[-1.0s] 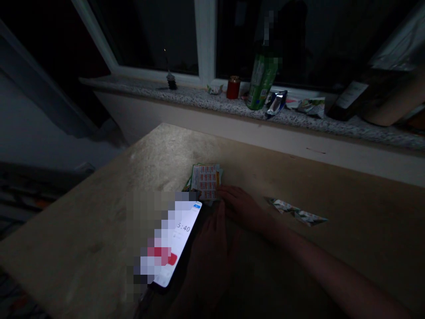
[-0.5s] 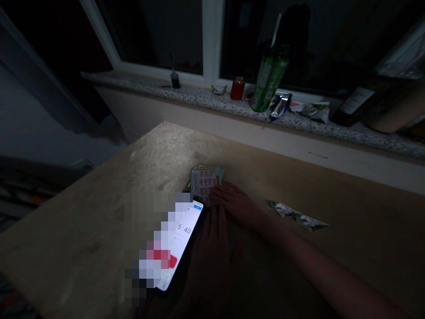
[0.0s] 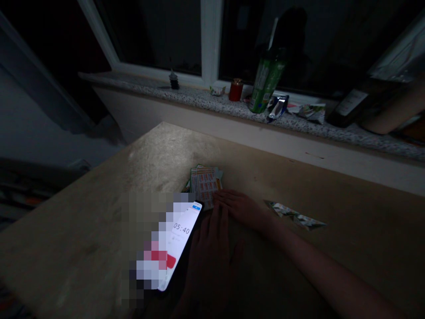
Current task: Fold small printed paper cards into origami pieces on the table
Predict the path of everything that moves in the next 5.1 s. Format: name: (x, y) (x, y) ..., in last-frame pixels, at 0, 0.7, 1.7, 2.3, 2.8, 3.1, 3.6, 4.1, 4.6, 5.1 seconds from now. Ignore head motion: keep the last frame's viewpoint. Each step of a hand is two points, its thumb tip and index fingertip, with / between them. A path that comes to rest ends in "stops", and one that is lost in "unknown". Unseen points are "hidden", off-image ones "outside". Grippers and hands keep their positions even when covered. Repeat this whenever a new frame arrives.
printed green and white paper card: (207, 190) (214, 197) (274, 248) (312, 287) (316, 294) (320, 294) (317, 296) (317, 281) (308, 268) (311, 269)
left hand: (235, 238)/(226, 209) (244, 241)/(238, 209) (278, 298)/(274, 249) outside/(308, 290) outside/(309, 288) (281, 307)/(309, 284) (274, 294)/(302, 261) (290, 302)/(301, 262) (289, 298)/(305, 261) outside/(322, 285)
right hand: (221, 208)/(213, 203) (229, 216)/(218, 209) (297, 287)/(280, 273) outside outside/(323, 309) outside/(322, 285) outside/(307, 271) (337, 310)/(324, 293) (311, 258)/(307, 254) (308, 256)/(299, 245)

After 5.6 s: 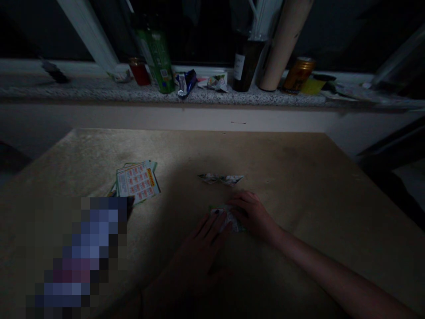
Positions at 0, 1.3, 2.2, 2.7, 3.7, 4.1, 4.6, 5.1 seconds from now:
left hand: (231, 271)/(234, 225) (231, 272)/(237, 228) (231, 270)/(237, 228) (234, 272)/(236, 227) (240, 282)/(229, 235) (243, 285)/(229, 235) stops
right hand: (232, 209)/(225, 204) (236, 207)/(233, 198) (235, 207)/(234, 201) (241, 254)/(232, 230) (246, 260)/(235, 230) (240, 261)/(227, 234) (241, 263)/(230, 233) (245, 256)/(237, 233)

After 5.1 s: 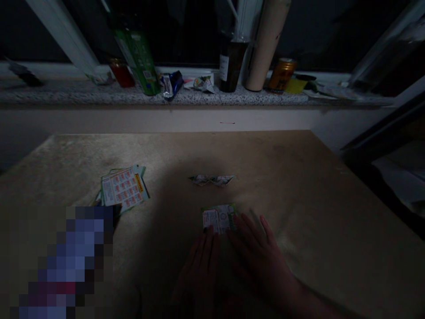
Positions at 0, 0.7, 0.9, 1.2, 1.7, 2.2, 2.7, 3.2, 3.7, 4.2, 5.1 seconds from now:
left hand: (236, 288)/(221, 237) (234, 286)/(221, 237) (228, 279)/(220, 235) (220, 257)/(213, 222) (209, 229)/(214, 208) (218, 243)/(217, 212) (218, 243)/(220, 220) (213, 253)/(218, 223) (209, 263)/(215, 226) (207, 266)/(213, 230) (213, 263)/(217, 225)
right hand: (238, 256)/(229, 234) (244, 248)/(235, 231) (243, 252)/(235, 236) (237, 269)/(227, 250) (232, 265)/(216, 255) (230, 249)/(218, 218) (232, 243)/(218, 219) (232, 239)/(218, 226) (230, 248)/(220, 228) (226, 221)/(228, 223) (223, 211)/(223, 209)

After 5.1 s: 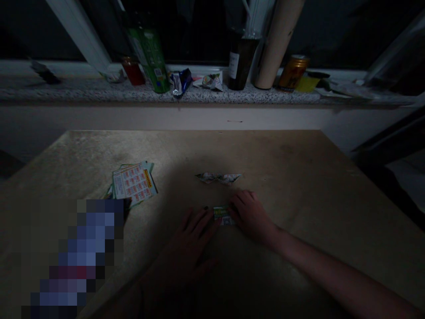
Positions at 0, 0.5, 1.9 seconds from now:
left hand: (218, 258)/(223, 222) (220, 261)/(225, 222) (227, 263)/(229, 220)

